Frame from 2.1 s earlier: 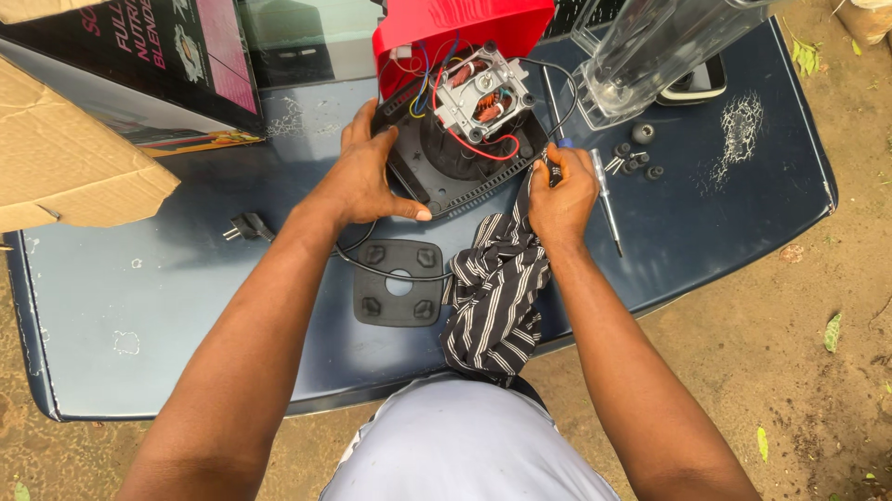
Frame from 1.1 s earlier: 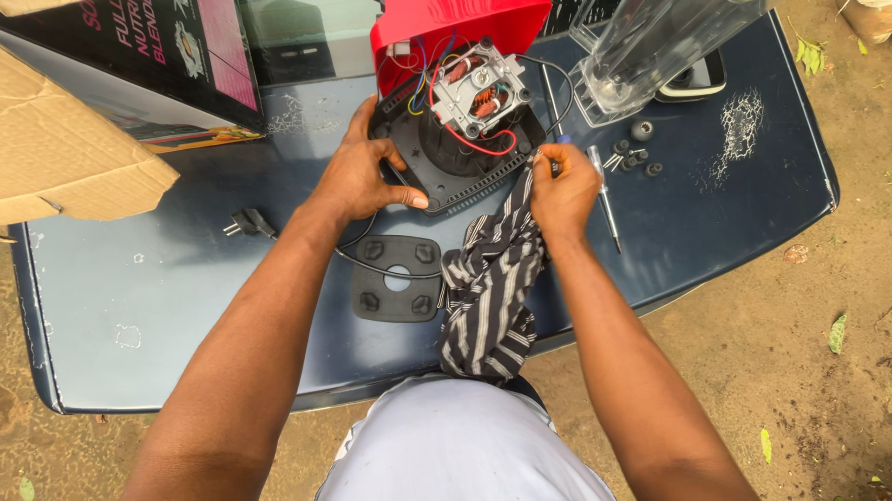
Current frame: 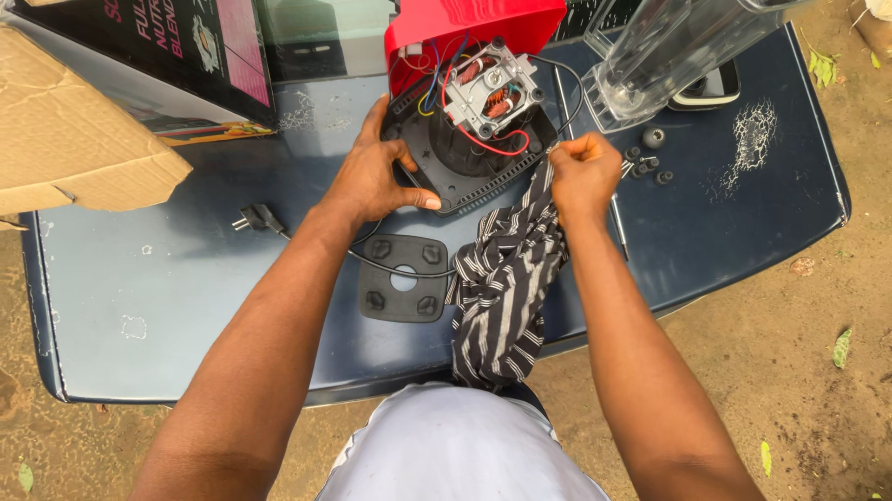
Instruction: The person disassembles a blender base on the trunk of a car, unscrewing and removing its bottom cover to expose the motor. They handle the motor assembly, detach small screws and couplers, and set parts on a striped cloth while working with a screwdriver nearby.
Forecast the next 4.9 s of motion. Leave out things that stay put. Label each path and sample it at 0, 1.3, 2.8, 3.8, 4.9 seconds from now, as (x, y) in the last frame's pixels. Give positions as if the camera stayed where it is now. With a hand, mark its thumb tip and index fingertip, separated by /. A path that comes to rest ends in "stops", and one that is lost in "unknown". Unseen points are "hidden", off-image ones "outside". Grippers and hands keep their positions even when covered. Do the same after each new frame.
black cloth with white stripes: (505, 289) (482, 306) (457, 332) (460, 313) (496, 278)
left hand: (435, 212)/(410, 171) (418, 193)/(413, 172) stops
right hand: (553, 148)/(559, 151) (507, 184)/(515, 188) (436, 224)/(445, 223) (472, 204)/(473, 209) (544, 143)/(552, 148)

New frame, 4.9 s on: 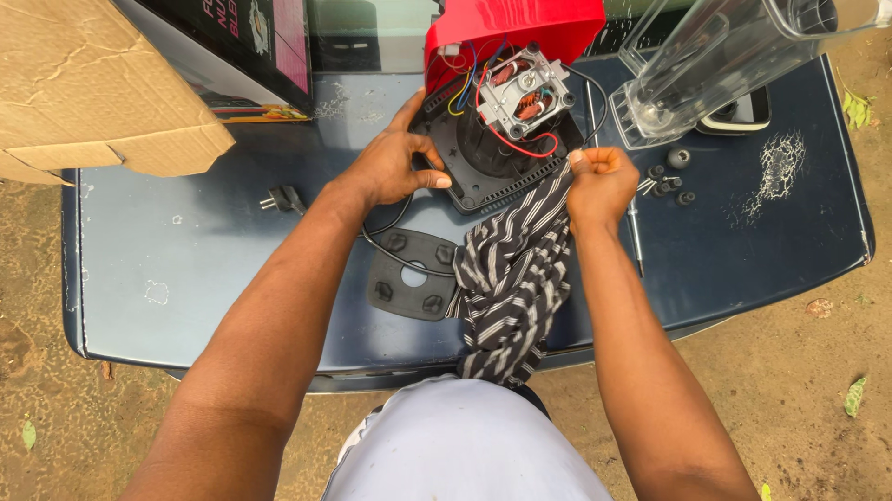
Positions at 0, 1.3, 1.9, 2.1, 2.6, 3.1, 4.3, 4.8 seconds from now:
black cloth with white stripes: (511, 281) (536, 265) (527, 275) (525, 279) (524, 277) (521, 279) (514, 293) (509, 308)
left hand: (445, 189)/(438, 168) (465, 188)/(413, 156) (402, 134)/(399, 103) (409, 116)/(405, 93) (473, 189)/(404, 103) (469, 202)/(414, 84) stops
right hand: (571, 152)/(578, 157) (625, 155)/(632, 160) (582, 187)/(584, 170) (577, 169)/(583, 154) (561, 154)/(564, 146) (562, 149)/(562, 140) (554, 164)/(554, 152) (532, 207)/(532, 193)

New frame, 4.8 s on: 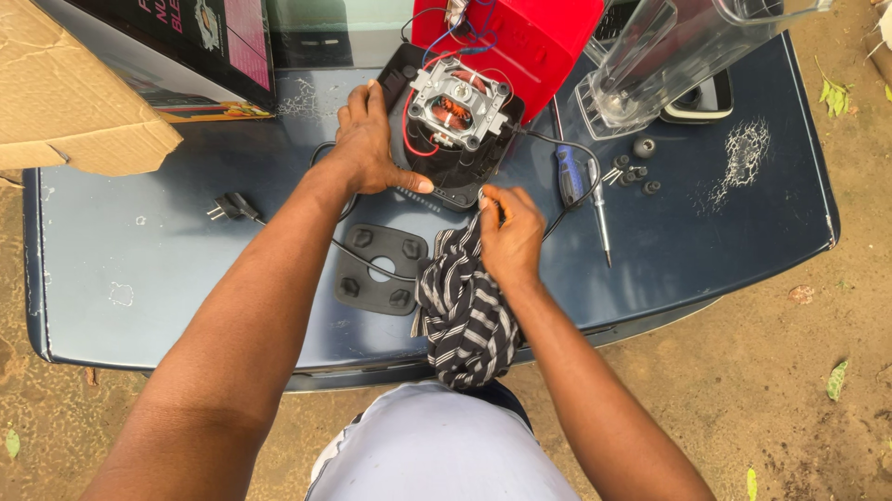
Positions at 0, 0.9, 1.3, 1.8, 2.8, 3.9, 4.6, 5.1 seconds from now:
red and black blender base with exposed motor: (470, 93) (472, 88) (475, 91) (470, 96) (453, 104) (461, 84) (472, 78) (474, 77)
black cloth with white stripes: (467, 303) (481, 292) (481, 306) (472, 311) (436, 332) (480, 287) (504, 290) (514, 288)
left hand: (426, 199)/(370, 81) (431, 193)/(374, 76) (434, 195)/(375, 78) (430, 197)/(369, 81) (417, 199)/(352, 86) (424, 193)/(352, 81) (434, 191)/(364, 76) (436, 190)/(370, 73)
right hand: (487, 201)/(488, 187) (504, 175)/(504, 168) (493, 202)/(492, 194) (487, 198)/(490, 191) (450, 220)/(459, 220) (551, 146)/(566, 151) (503, 166)/(523, 112) (518, 177)/(512, 113)

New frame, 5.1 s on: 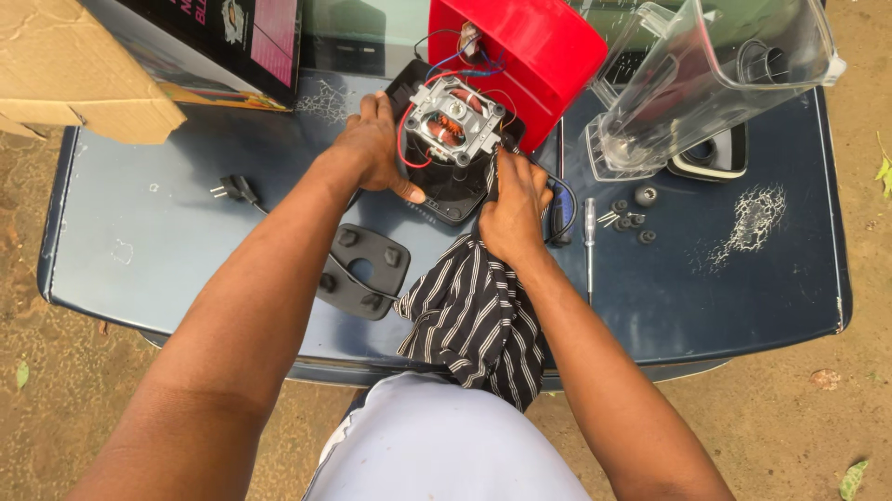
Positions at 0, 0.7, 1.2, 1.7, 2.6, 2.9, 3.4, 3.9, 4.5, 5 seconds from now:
black cloth with white stripes: (475, 315) (470, 301) (476, 294) (475, 295) (478, 291) (475, 293) (478, 290) (479, 283) (476, 290) (475, 289)
right hand: (497, 208)/(499, 146) (487, 201)/(505, 123) (488, 165)/(506, 99) (484, 192)/(512, 114) (479, 179)/(524, 90) (482, 177)/(521, 91) (478, 173)/(531, 95) (497, 159)/(536, 87) (494, 192)/(505, 155) (479, 213)/(483, 204)

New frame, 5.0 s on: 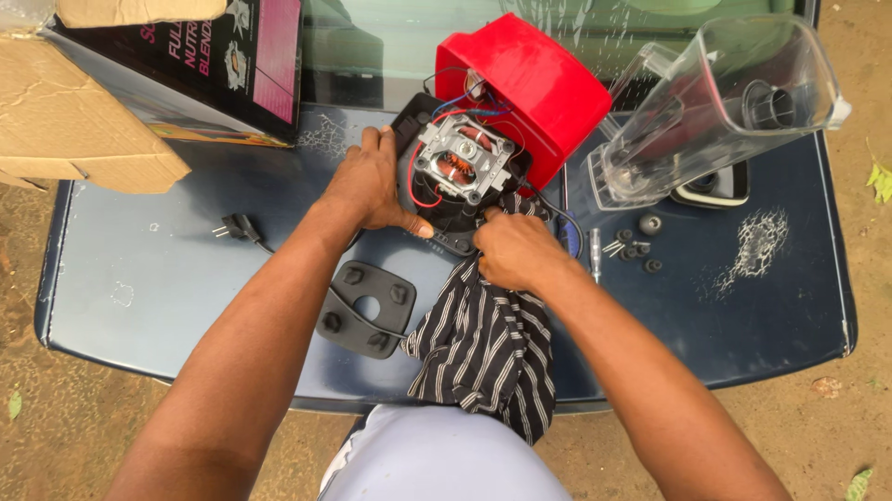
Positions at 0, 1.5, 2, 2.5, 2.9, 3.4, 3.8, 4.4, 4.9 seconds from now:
black cloth with white stripes: (485, 338) (483, 336) (479, 337) (472, 339) (473, 347) (453, 357) (431, 343) (442, 342) (455, 320)
left hand: (422, 242)/(380, 127) (423, 238)/(379, 125) (421, 239)/(378, 125) (426, 241)/(370, 129) (445, 282)/(409, 245) (453, 375)/(370, 263) (357, 297)/(276, 233) (408, 297)/(399, 241) (374, 227)/(365, 233)
right hand: (488, 260)/(491, 249) (482, 253)/(490, 243) (476, 253)/(499, 254) (497, 305)/(499, 246) (506, 307)/(495, 237) (456, 302)/(434, 237) (438, 278)/(413, 222) (459, 284)/(429, 235) (510, 234)/(517, 220)

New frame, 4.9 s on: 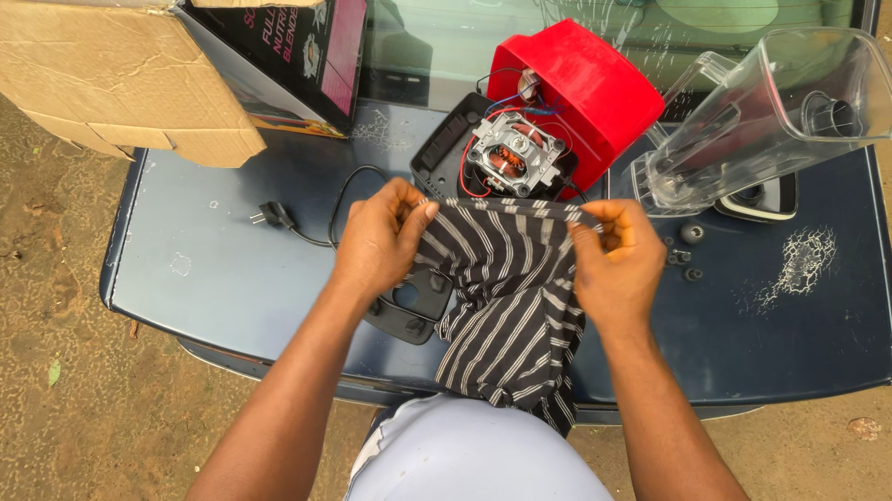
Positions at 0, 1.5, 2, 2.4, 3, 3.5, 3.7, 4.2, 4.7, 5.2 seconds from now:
black cloth with white stripes: (507, 306) (503, 322) (513, 318) (512, 317) (516, 315) (519, 314) (516, 320) (518, 324) (526, 327) (519, 339)
left hand: (433, 208)/(422, 214) (514, 221)/(444, 124) (529, 210)/(480, 126) (532, 215)/(479, 129) (535, 208)/(477, 129) (534, 208)/(477, 127) (535, 208)/(477, 130) (523, 206)/(475, 133) stops
right hand: (568, 224)/(576, 210) (515, 226)/(543, 197) (532, 218)/(542, 204) (540, 198)/(553, 193) (544, 190)/(551, 191) (544, 188)/(551, 189) (543, 192)/(548, 194) (543, 197)/(550, 196) (543, 207)/(550, 186) (540, 217)/(545, 202)

